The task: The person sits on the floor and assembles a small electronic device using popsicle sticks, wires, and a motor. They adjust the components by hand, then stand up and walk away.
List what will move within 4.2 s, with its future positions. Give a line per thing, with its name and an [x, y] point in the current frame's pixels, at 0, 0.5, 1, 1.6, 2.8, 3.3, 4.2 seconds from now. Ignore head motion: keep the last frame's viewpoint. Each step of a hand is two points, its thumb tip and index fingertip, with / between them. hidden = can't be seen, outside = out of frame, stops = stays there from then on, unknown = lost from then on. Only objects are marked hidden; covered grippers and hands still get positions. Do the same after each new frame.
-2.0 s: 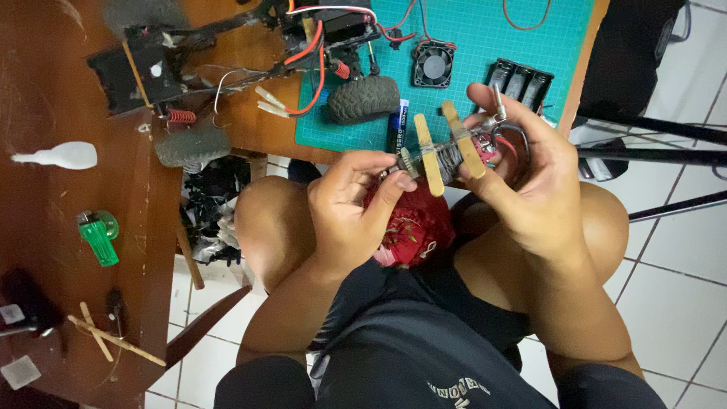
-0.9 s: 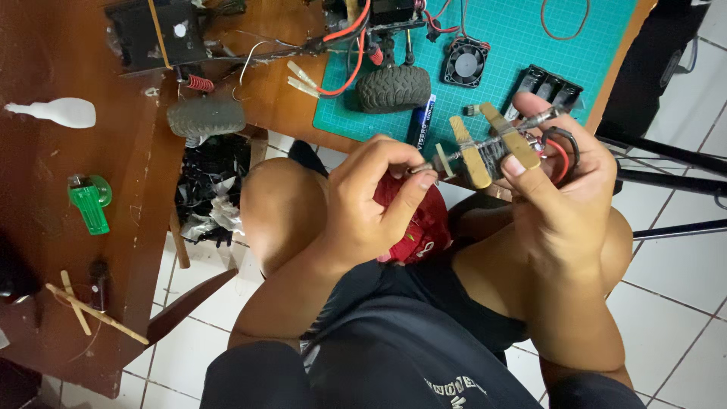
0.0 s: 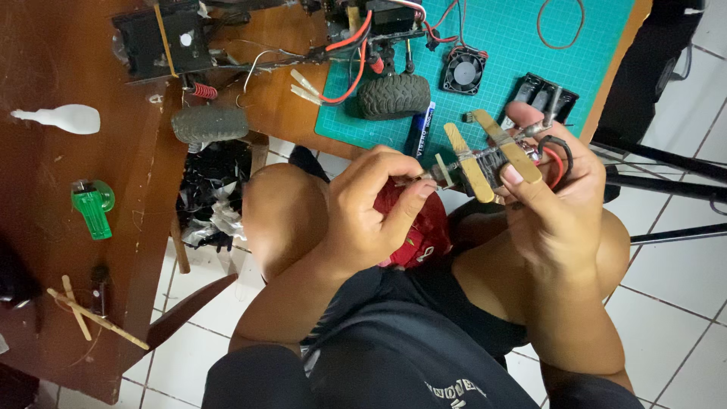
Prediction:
motor and gear assembly with popsicle sticks: [490, 160] [496, 159] [497, 165] [500, 168] [493, 181] [481, 188] [487, 190]
left hand: [428, 180]/[416, 174] [428, 181]/[412, 173] [433, 187]/[415, 174] [430, 187]/[422, 183] [432, 199]/[418, 186] [455, 211]/[431, 175] [463, 221]/[438, 186]
right hand: [506, 168]/[518, 120] [516, 167]/[530, 119] [522, 173]/[553, 129] [527, 176]/[539, 145] [527, 188]/[543, 153] [513, 198]/[529, 154] [514, 201]/[530, 153]

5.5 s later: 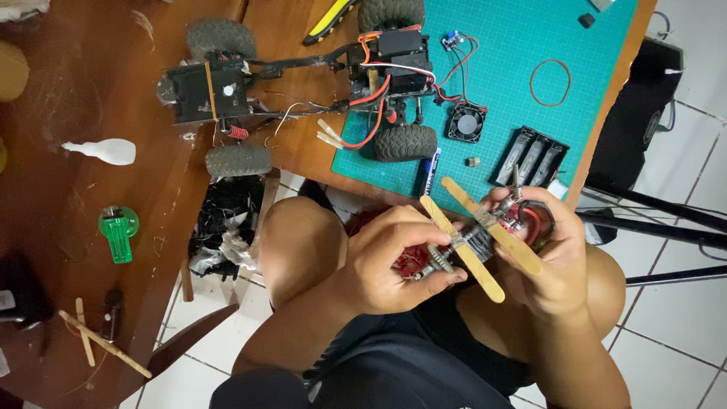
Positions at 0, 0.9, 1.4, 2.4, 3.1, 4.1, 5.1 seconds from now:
left hand: [463, 276]/[443, 235] [453, 264]/[436, 239] [456, 279]/[441, 246] [455, 275]/[433, 249] [457, 273]/[438, 243] [455, 275]/[444, 254] [448, 262]/[425, 229]
right hand: [496, 248]/[513, 197] [501, 235]/[505, 205] [502, 245]/[511, 209] [500, 239]/[505, 204] [498, 237]/[504, 209] [494, 229]/[500, 205] [494, 221]/[501, 197]

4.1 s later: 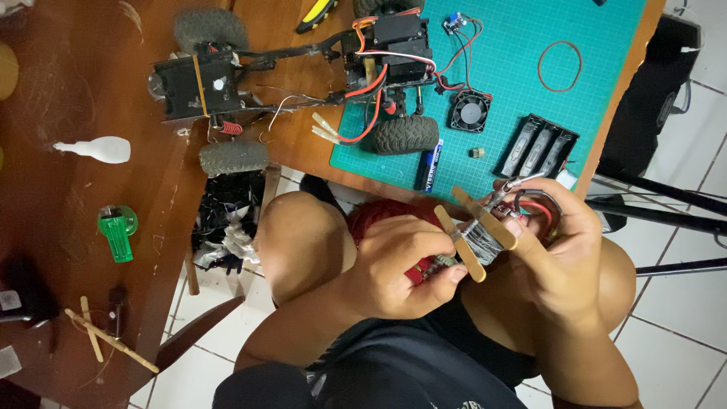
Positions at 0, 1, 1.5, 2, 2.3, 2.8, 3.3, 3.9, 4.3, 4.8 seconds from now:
motor and gear assembly with popsicle sticks: [477, 236] [474, 227] [489, 209] [496, 199] [496, 200] [482, 207] [510, 200] [503, 204] [490, 205] [488, 202]
left hand: [463, 269]/[452, 247] [456, 255]/[432, 221] [456, 240]/[436, 212] [444, 243]/[449, 248] [453, 263]/[457, 256] [464, 271]/[450, 256] [441, 235]/[449, 234] [444, 237]/[453, 238] [429, 216]/[438, 228] [429, 207]/[439, 220]
right hand: [505, 221]/[511, 197] [504, 213]/[513, 187] [521, 191]/[529, 170] [522, 164]/[525, 157] [519, 166]/[512, 159] [492, 175]/[485, 174] [543, 167]/[543, 157] [540, 171]/[547, 167] [565, 189]/[540, 179] [521, 190]/[528, 171]

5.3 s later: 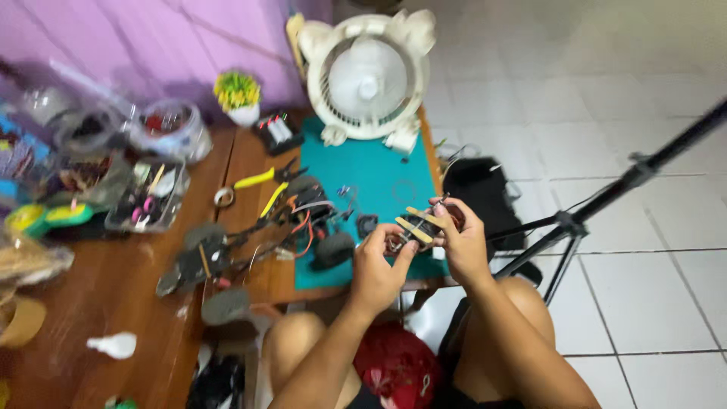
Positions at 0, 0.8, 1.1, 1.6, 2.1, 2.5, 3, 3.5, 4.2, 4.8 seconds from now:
motor and gear assembly with popsicle sticks: [421, 226] [428, 231] [433, 227] [427, 211] [435, 206] [444, 211] [447, 211] [447, 213] [453, 215] [457, 214]
left hand: [414, 242]/[401, 233] [412, 243]/[411, 235] [421, 246]/[417, 232] [420, 235]/[403, 214] [428, 227]/[410, 212] [440, 229]/[421, 222] [444, 233]/[426, 224] [449, 233]/[428, 219] [455, 237]/[431, 236] [458, 239]/[431, 241]
right hand: [439, 207]/[431, 204] [455, 222]/[447, 222] [459, 206]/[447, 209] [451, 186]/[442, 189] [459, 179]/[446, 183] [465, 180]/[453, 186] [469, 180]/[456, 185] [470, 178]/[456, 187] [476, 174]/[461, 194] [480, 170]/[466, 195]

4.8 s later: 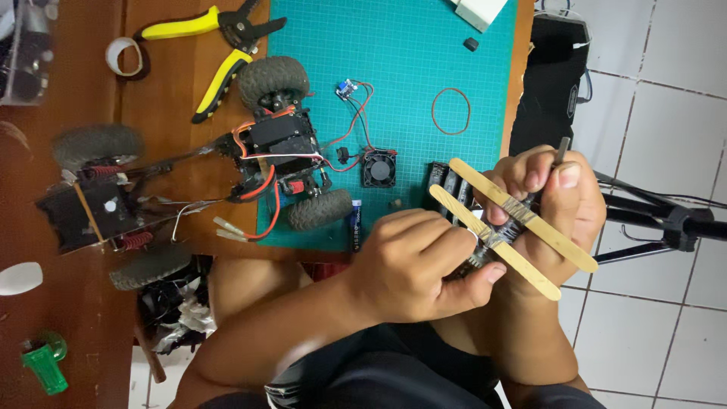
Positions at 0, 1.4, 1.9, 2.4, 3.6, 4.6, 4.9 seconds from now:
motor and gear assembly with popsicle sticks: [508, 228] [563, 209] [557, 214] [564, 210] [572, 229] [541, 226] [542, 221]
left hand: [498, 271]/[454, 259] [524, 237]/[488, 235] [536, 258]/[493, 234] [542, 257]/[498, 238] [538, 267]/[499, 237] [512, 267]/[493, 237] [494, 263]/[481, 245]
right hand: [579, 166]/[530, 194] [669, 148]/[592, 179] [665, 148]/[606, 182] [672, 143]/[607, 178] [694, 175]/[618, 207] [672, 172]/[582, 195] [662, 165]/[576, 191]

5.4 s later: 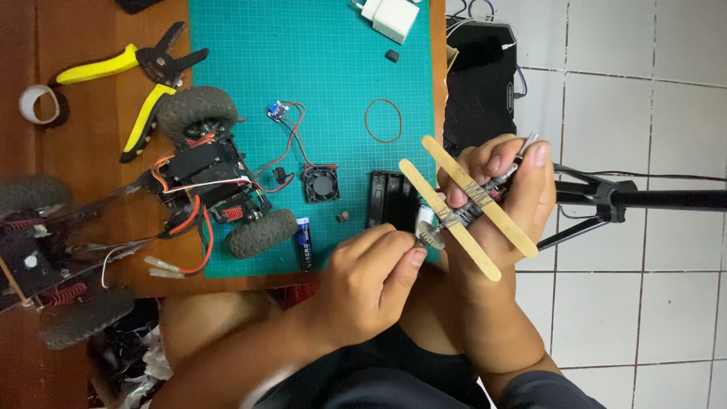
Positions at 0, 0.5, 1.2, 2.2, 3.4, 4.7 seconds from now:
motor and gear assembly with popsicle sticks: [466, 210] [464, 211] [449, 227] [421, 248] [443, 270] [440, 296]
left hand: [419, 251]/[414, 250] [419, 249]/[416, 281] [404, 249]/[432, 278] [371, 266]/[383, 300] [420, 281]/[413, 253] [413, 312]/[419, 262]
right hand: [554, 149]/[492, 176] [547, 148]/[491, 180] [530, 162]/[479, 197] [480, 225]/[459, 219] [470, 273]/[483, 260] [476, 325]/[470, 307]

